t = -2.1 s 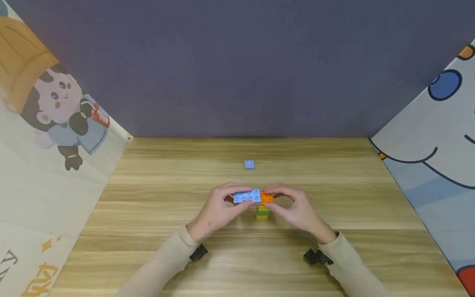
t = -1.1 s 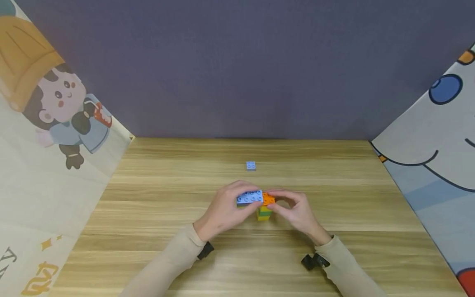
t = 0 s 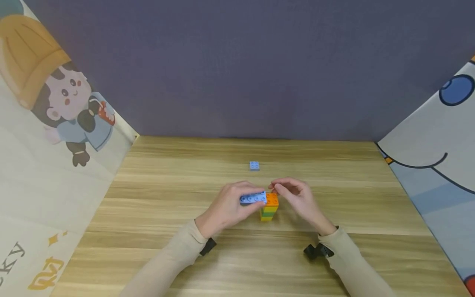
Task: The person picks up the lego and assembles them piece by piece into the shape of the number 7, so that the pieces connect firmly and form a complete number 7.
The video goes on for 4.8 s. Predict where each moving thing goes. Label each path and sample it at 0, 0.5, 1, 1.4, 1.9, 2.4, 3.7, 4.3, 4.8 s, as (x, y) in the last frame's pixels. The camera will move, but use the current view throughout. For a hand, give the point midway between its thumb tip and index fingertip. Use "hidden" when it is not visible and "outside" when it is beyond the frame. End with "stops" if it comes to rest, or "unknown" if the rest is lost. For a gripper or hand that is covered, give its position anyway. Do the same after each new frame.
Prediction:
multicolored lego assembly: (264, 203) (265, 204) (265, 204) (266, 204) (269, 198) (270, 193) (267, 199) (267, 200) (270, 195)
left hand: (267, 200) (268, 199) (268, 199) (268, 200) (272, 194) (274, 189) (270, 196) (269, 195) (273, 190)
right hand: (276, 186) (270, 178) (266, 174) (263, 171) (263, 162) (261, 158) (257, 164) (260, 168) (264, 166)

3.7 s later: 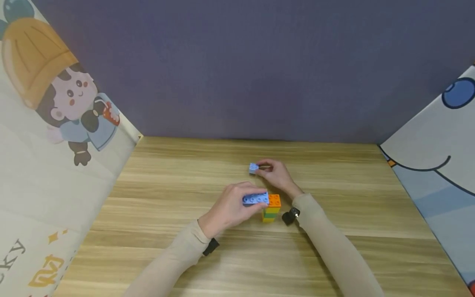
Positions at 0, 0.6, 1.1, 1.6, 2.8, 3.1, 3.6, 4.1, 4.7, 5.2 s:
small light blue square lego brick: (254, 168) (255, 173) (260, 170) (267, 172) (275, 185) (276, 186) (277, 189) stops
right hand: (258, 168) (260, 172) (264, 170) (273, 173) (281, 185) (283, 187) (283, 191) (281, 195) stops

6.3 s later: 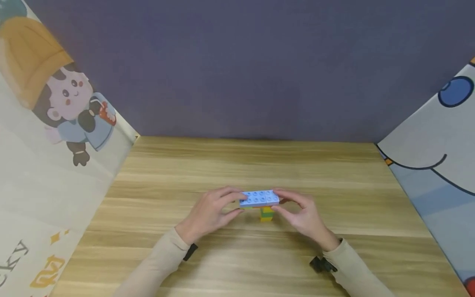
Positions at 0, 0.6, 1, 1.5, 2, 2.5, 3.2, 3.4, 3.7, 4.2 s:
multicolored lego assembly: (263, 204) (262, 205) (262, 205) (263, 201) (257, 212) (247, 224) (244, 216) (243, 213) (244, 212) (245, 209)
small light blue square lego brick: (272, 197) (269, 198) (270, 197) (269, 193) (264, 203) (253, 211) (249, 200) (248, 199) stops
left hand: (247, 207) (243, 207) (244, 207) (244, 201) (236, 208) (225, 214) (223, 201) (224, 199) (225, 198) (227, 196)
right hand: (276, 203) (278, 208) (276, 210) (275, 208) (269, 220) (259, 232) (253, 225) (252, 223) (253, 220) (254, 215)

